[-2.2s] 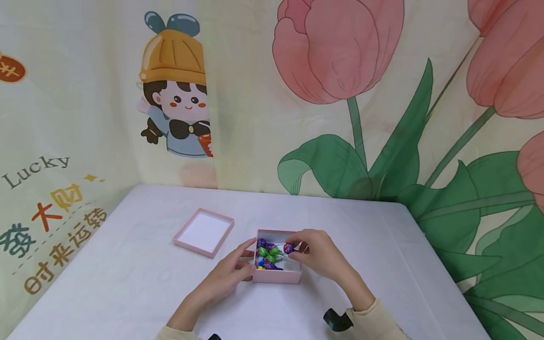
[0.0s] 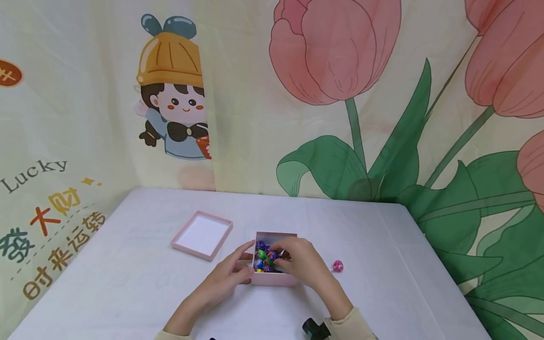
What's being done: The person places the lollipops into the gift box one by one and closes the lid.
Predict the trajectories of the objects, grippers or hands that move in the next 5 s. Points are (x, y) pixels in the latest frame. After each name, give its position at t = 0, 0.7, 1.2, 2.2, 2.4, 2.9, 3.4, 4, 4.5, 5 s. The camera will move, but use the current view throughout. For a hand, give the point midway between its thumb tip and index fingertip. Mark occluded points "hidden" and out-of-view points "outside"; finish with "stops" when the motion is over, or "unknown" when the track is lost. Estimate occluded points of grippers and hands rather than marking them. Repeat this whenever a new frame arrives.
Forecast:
pink-wrapped lollipop: (337, 266) (337, 266) (337, 266) (337, 266) (337, 266) (333, 266) (333, 267) (323, 258) (294, 253) (273, 253)
right hand: (258, 254) (257, 258) (267, 249) (312, 249) (313, 255) (318, 265) (317, 265) (306, 259) (279, 253) (259, 253)

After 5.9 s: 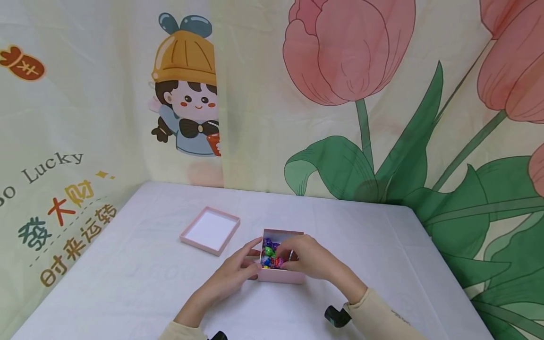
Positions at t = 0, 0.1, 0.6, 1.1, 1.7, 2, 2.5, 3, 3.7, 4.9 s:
left hand: (249, 249) (249, 248) (249, 248) (249, 248) (250, 248) (249, 247) (216, 220) (191, 206) (184, 212) (179, 227)
right hand: (266, 261) (266, 262) (265, 263) (266, 263) (269, 262) (270, 255) (260, 235) (233, 218) (216, 229) (216, 231)

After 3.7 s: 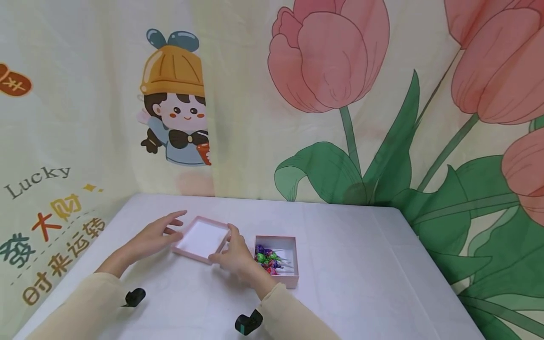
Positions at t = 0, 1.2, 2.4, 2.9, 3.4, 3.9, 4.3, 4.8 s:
pink square box lid: (201, 240) (200, 238) (249, 217) (274, 227) (283, 229) (280, 233) (279, 230) (280, 227)
left hand: (175, 222) (169, 237) (214, 220) (237, 227) (246, 228) (242, 223) (241, 218) (242, 216)
right hand: (207, 237) (207, 240) (257, 217) (280, 226) (289, 226) (286, 223) (285, 217) (286, 216)

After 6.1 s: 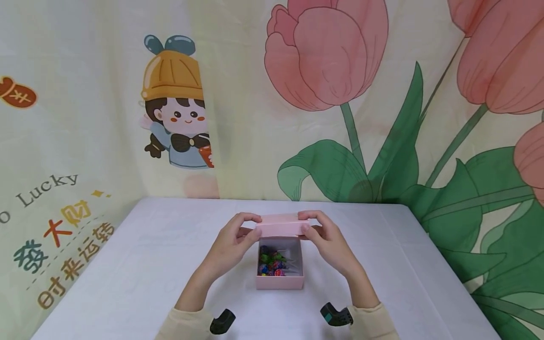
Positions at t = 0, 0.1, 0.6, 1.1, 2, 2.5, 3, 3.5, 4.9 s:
pink square box lid: (281, 226) (281, 225) (281, 220) (279, 217) (280, 224) (282, 226) (284, 235) (282, 246) (280, 256)
left hand: (249, 224) (248, 224) (248, 222) (246, 220) (246, 224) (248, 226) (250, 235) (249, 246) (245, 253)
right hand: (285, 221) (285, 221) (284, 222) (285, 222) (285, 226) (287, 227) (288, 237) (289, 247) (286, 254)

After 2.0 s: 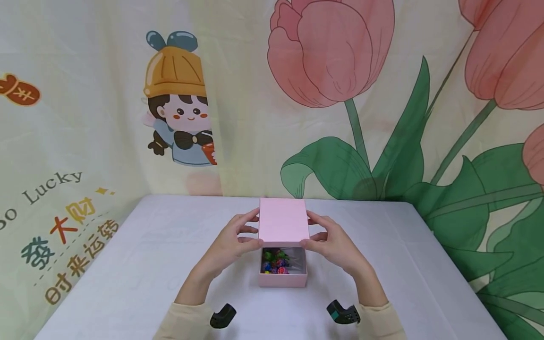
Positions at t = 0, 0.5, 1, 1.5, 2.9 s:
pink square box lid: (283, 222) (285, 224) (287, 233) (285, 244) (284, 254)
left hand: (250, 222) (251, 224) (253, 233) (252, 243) (248, 251)
right hand: (288, 224) (290, 225) (291, 235) (292, 245) (289, 252)

